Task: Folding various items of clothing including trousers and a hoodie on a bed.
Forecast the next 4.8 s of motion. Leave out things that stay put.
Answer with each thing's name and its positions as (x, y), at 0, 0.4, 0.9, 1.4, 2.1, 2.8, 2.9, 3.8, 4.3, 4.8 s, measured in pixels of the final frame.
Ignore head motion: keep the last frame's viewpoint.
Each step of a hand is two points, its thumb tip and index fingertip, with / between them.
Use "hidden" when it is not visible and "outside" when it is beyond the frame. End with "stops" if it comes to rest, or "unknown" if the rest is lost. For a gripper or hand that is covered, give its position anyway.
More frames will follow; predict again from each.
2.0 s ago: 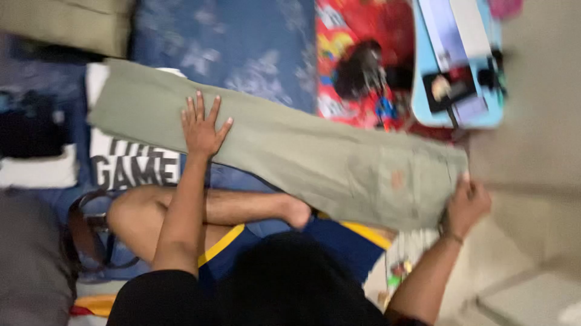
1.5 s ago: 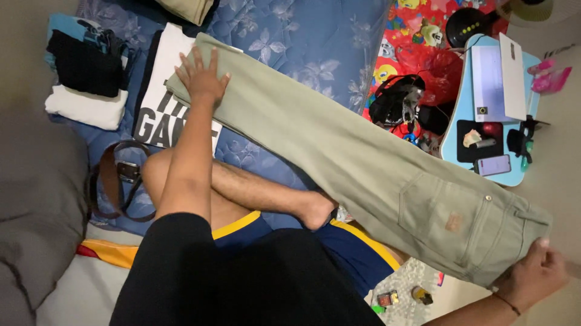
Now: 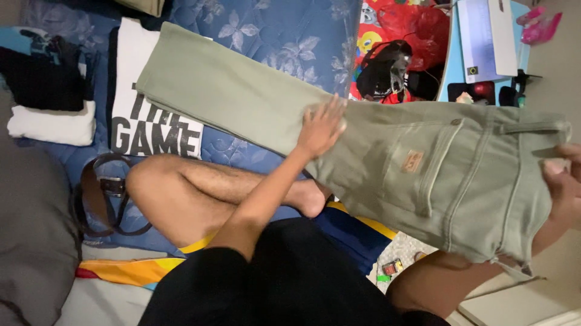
light green trousers: (350, 145) (351, 144) (268, 116) (266, 113) (247, 115) (241, 106) (243, 105) (273, 110) (267, 116) (236, 100)
left hand: (342, 131)/(342, 105) (310, 172)/(311, 153) (281, 176)/(299, 165) (282, 172)/(286, 170) (290, 173)/(290, 176) (254, 156)/(244, 155) (258, 145)/(248, 133) (273, 72)/(267, 46) (228, 71)/(216, 53) (332, 165)/(318, 125)

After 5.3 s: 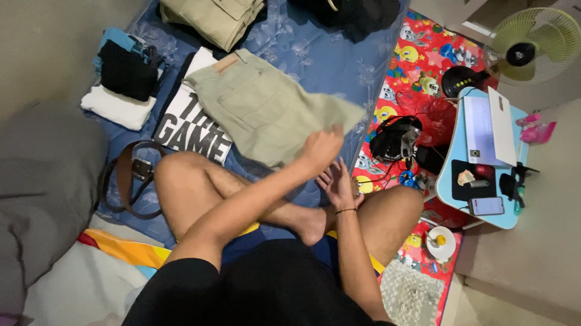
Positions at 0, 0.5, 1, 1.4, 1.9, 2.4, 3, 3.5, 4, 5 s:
light green trousers: (268, 110) (286, 109) (272, 136) (269, 136) (273, 150) (274, 150) (266, 146) (269, 144) (268, 149) (278, 168)
left hand: (333, 142)/(332, 125) (229, 51)/(247, 46) (199, 118)/(200, 123) (193, 116)/(197, 119) (204, 135)/(197, 140) (210, 142)/(216, 128) (202, 136)/(208, 118) (206, 142)/(208, 117) (229, 148)/(226, 116) (295, 216)/(297, 191)
right hand: (342, 158)/(326, 156) (355, 151)/(344, 143) (322, 152)/(327, 154) (319, 148)/(334, 132) (310, 151)/(322, 139) (276, 124)/(282, 118) (244, 167)/(256, 152) (262, 126)/(260, 120) (266, 158)/(254, 152) (297, 158)/(303, 139)

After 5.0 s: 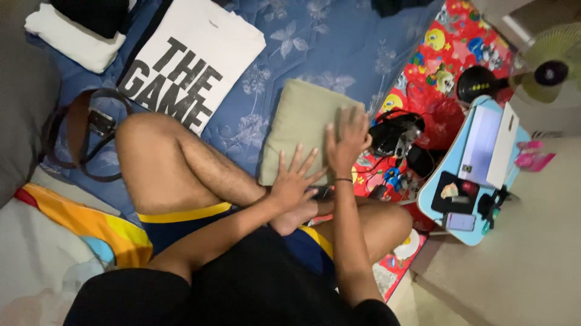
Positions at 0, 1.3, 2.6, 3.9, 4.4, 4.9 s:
light green trousers: (310, 131) (318, 139) (292, 154) (261, 168) (214, 108) hidden
left hand: (316, 191)/(327, 166) (313, 141)/(318, 93) (267, 137)/(250, 114) (213, 133)/(211, 115) (134, 80)/(137, 30) unknown
right hand: (334, 125)/(350, 106) (320, 120)/(350, 103) (333, 148)/(327, 144) (321, 149)/(295, 136) (268, 125)/(264, 117) outside

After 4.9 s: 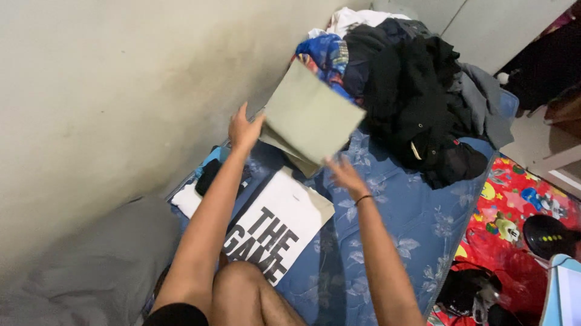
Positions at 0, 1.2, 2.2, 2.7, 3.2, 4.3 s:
light green trousers: (311, 113) (306, 188) stops
black hoodie: (413, 104) (413, 104) (327, 154) (339, 223) (363, 280) (445, 213)
left hand: (269, 121)/(259, 103) (326, 248)/(322, 230) (325, 252)/(314, 249) (321, 325)/(315, 315) (330, 281)/(314, 254) (394, 173)/(399, 161)
right hand: (331, 161)/(334, 163) (328, 236)/(331, 226) (324, 237)/(334, 226) (363, 297)/(362, 286) (432, 281)/(441, 269) (566, 228)/outside

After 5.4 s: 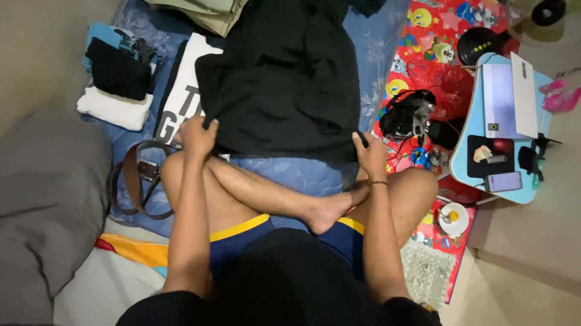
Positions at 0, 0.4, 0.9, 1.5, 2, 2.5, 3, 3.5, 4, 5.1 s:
black hoodie: (283, 81) (276, 106) (280, 107) (292, 107) (283, 122) (291, 135) (291, 143) (288, 143) (310, 128) (290, 141)
left hand: (216, 123)/(206, 119) (198, 148)/(204, 145) (219, 150)/(218, 136) (244, 158)/(230, 155) (198, 153)/(197, 144) (208, 164)/(202, 158) (210, 183)/(210, 173) (203, 178)/(208, 168) (340, 206)/(340, 181) (189, 185)/(180, 177)
right hand: (355, 135)/(362, 138) (354, 172)/(357, 162) (360, 151)/(361, 148) (350, 157)/(374, 147) (384, 158)/(381, 148) (374, 176)/(381, 173) (379, 188)/(385, 185) (383, 188)/(383, 189) (345, 162)/(335, 159) (366, 196)/(362, 188)

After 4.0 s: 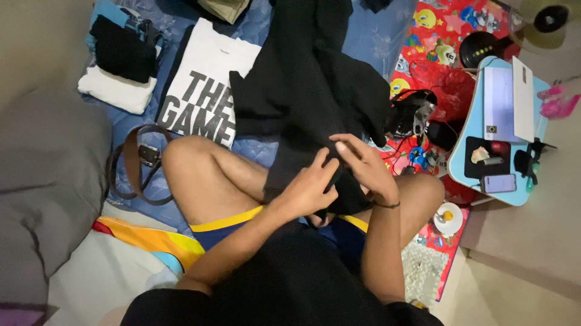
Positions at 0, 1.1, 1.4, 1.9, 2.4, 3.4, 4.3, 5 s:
black hoodie: (313, 104) (285, 116) (284, 109) (290, 124) (316, 138) (284, 111) (296, 115) (294, 124)
small folded black garment: (123, 51) (123, 51) (123, 51) (123, 51) (123, 51) (141, 32) (146, 42) (139, 69)
left hand: (334, 189)/(336, 164) (170, 152)/(159, 143) (170, 155)/(161, 146) (189, 106)/(189, 101) (293, 123)/(285, 110) (159, 44)/(133, 25) (204, 63)/(201, 50) (136, 63)/(126, 56)
right hand: (344, 144)/(332, 140) (354, 181)/(350, 173) (363, 181)/(363, 162) (369, 168)/(376, 164) (338, 186)/(348, 172) (324, 147)/(323, 148) (334, 155)/(333, 153) (334, 163)/(332, 164)

